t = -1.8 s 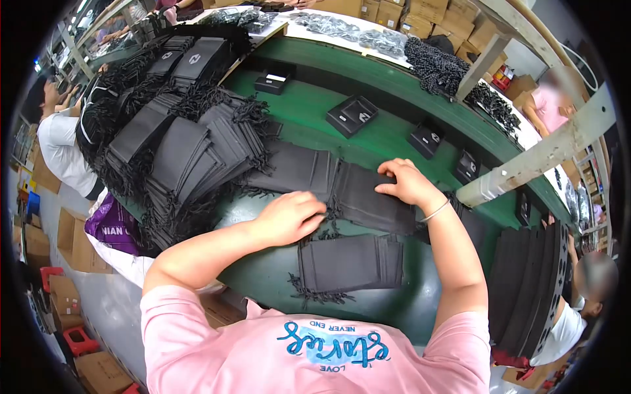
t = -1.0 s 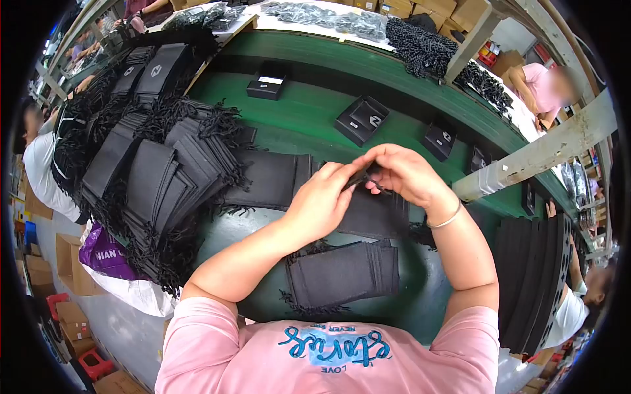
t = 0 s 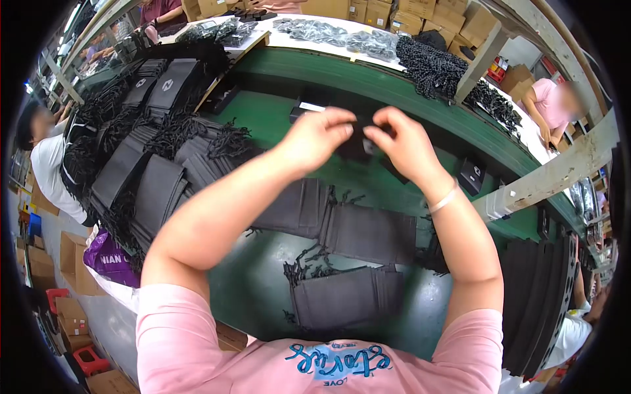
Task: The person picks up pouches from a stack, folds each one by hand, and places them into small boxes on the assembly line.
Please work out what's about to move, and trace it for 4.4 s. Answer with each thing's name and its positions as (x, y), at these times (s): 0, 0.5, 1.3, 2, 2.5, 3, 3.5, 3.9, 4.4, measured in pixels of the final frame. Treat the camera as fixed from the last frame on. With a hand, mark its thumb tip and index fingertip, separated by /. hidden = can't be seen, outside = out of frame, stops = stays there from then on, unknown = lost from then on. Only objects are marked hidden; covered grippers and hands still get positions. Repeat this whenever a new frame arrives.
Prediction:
black drawstring pouch with logo: (359, 143) (332, 100) (361, 122) (433, 156) stops
black drawstring pouch with logo: hidden hidden hidden (365, 235) (379, 236) (374, 209) (372, 214) (373, 212) (300, 100)
left hand: (346, 131)/(349, 121) (324, 88)/(326, 82) (349, 112)/(348, 100) (348, 164)/(350, 148) (352, 237)/(357, 210) (364, 224)/(365, 201) (359, 220)/(360, 206) (359, 204)/(365, 189) (292, 85)/(297, 81)
right hand: (371, 136)/(377, 129) (342, 91)/(347, 86) (375, 117)/(376, 111) (373, 229)/(376, 211) (387, 224)/(383, 208) (382, 215)/(376, 194) (372, 210)/(375, 204) (377, 208)/(381, 197) (308, 97)/(312, 88)

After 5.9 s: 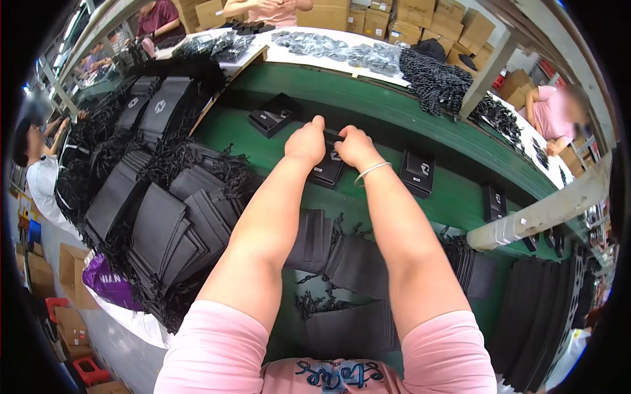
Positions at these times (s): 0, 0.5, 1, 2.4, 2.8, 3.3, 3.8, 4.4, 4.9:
black drawstring pouch with logo: (330, 156) (443, 215) stops
black drawstring pouch with logo: hidden (366, 271) (379, 257) (383, 258) (354, 224) (294, 109) (336, 125) (355, 154) (369, 163)
small open black box with white label: hidden (215, 137) (215, 137) (215, 137) (215, 137) (302, 152) (331, 161) stops
left hand: (318, 140)/(315, 131) (357, 225)/(362, 202) (355, 268)/(360, 241) (371, 251)/(377, 226) (340, 211)/(352, 192) (278, 100)/(277, 90) (326, 115)/(327, 109) (343, 140)/(342, 136) (356, 151)/(356, 137)
right hand: (342, 144)/(345, 138) (373, 249)/(378, 234) (388, 259)/(390, 248) (394, 256)/(398, 247) (387, 164)/(371, 156) (317, 162)/(315, 143) (352, 133)/(357, 130) (365, 139)/(369, 133) (382, 151)/(383, 144)

